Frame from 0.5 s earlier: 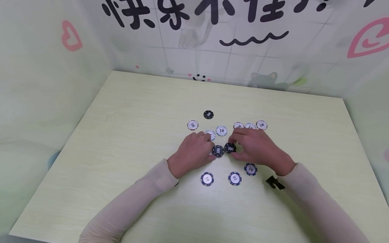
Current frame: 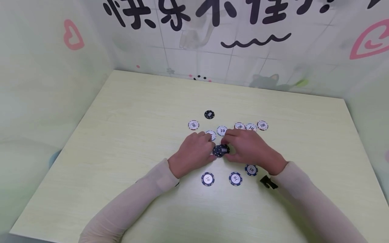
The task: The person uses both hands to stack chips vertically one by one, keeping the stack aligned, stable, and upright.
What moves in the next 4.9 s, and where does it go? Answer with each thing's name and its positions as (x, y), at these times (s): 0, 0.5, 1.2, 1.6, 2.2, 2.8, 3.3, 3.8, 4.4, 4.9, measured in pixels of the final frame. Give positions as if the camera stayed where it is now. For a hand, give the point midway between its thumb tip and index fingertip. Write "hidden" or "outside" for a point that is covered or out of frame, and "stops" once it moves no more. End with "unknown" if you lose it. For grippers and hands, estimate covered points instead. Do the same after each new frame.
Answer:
right hand: (218, 150) (216, 149) (214, 150) (215, 150) (238, 147) (255, 133) (257, 128) (257, 129) (257, 131) (258, 132)

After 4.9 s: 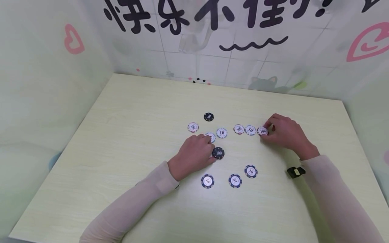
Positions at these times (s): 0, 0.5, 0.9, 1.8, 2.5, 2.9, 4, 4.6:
white and red 100 poker chip: (263, 131) (261, 132) (259, 133) (252, 137) (246, 141) (242, 143) (233, 145) (225, 149)
right hand: (258, 134) (257, 135) (255, 136) (247, 139) (241, 142) (238, 143) (228, 146) (220, 149)

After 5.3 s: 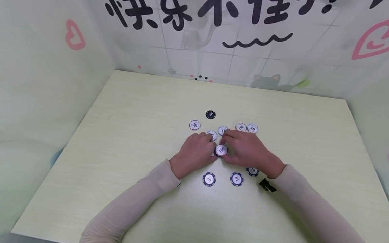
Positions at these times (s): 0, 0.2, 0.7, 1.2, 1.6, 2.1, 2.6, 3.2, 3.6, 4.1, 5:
white and light blue 10 poker chip: (253, 128) (253, 128) (253, 128) (253, 128) (253, 128) (253, 128) (253, 128) (252, 128) (253, 129) (253, 130) (248, 135)
right hand: (217, 150) (217, 150) (216, 151) (218, 150) (226, 147) (241, 135) (247, 131) (248, 131) (248, 132) (248, 133) (244, 137)

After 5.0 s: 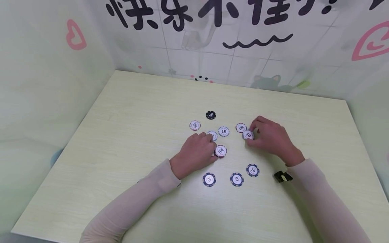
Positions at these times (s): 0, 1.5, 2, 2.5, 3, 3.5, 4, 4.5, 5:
white and light blue 10 poker chip: (248, 135) (237, 141) (233, 143) (227, 147) (222, 150) stops
right hand: (244, 137) (233, 142) (230, 144) (223, 147) (218, 150) (217, 151) (217, 151) (233, 158) (246, 169)

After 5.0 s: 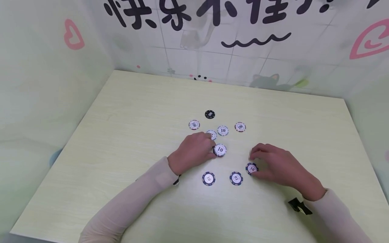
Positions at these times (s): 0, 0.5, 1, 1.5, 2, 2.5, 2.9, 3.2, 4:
dark blue 10 poker chip: (252, 169) (252, 169) (252, 169) (249, 166) (246, 164) (243, 162) (241, 160) (237, 156) (226, 149)
right hand: (245, 168) (247, 171) (247, 170) (245, 167) (242, 165) (240, 163) (237, 161) (233, 157) (223, 151)

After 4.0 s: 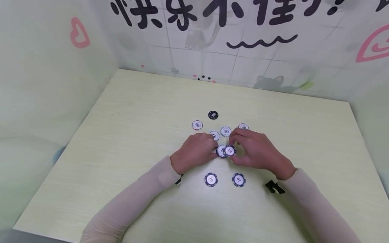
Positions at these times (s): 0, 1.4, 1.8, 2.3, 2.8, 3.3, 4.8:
dark blue 10 poker chip: (239, 180) (239, 180) (239, 180) (239, 180) (239, 180) (239, 181) (239, 171)
right hand: (226, 151) (220, 150) (226, 154) (232, 171) (231, 180) (234, 181) (233, 170)

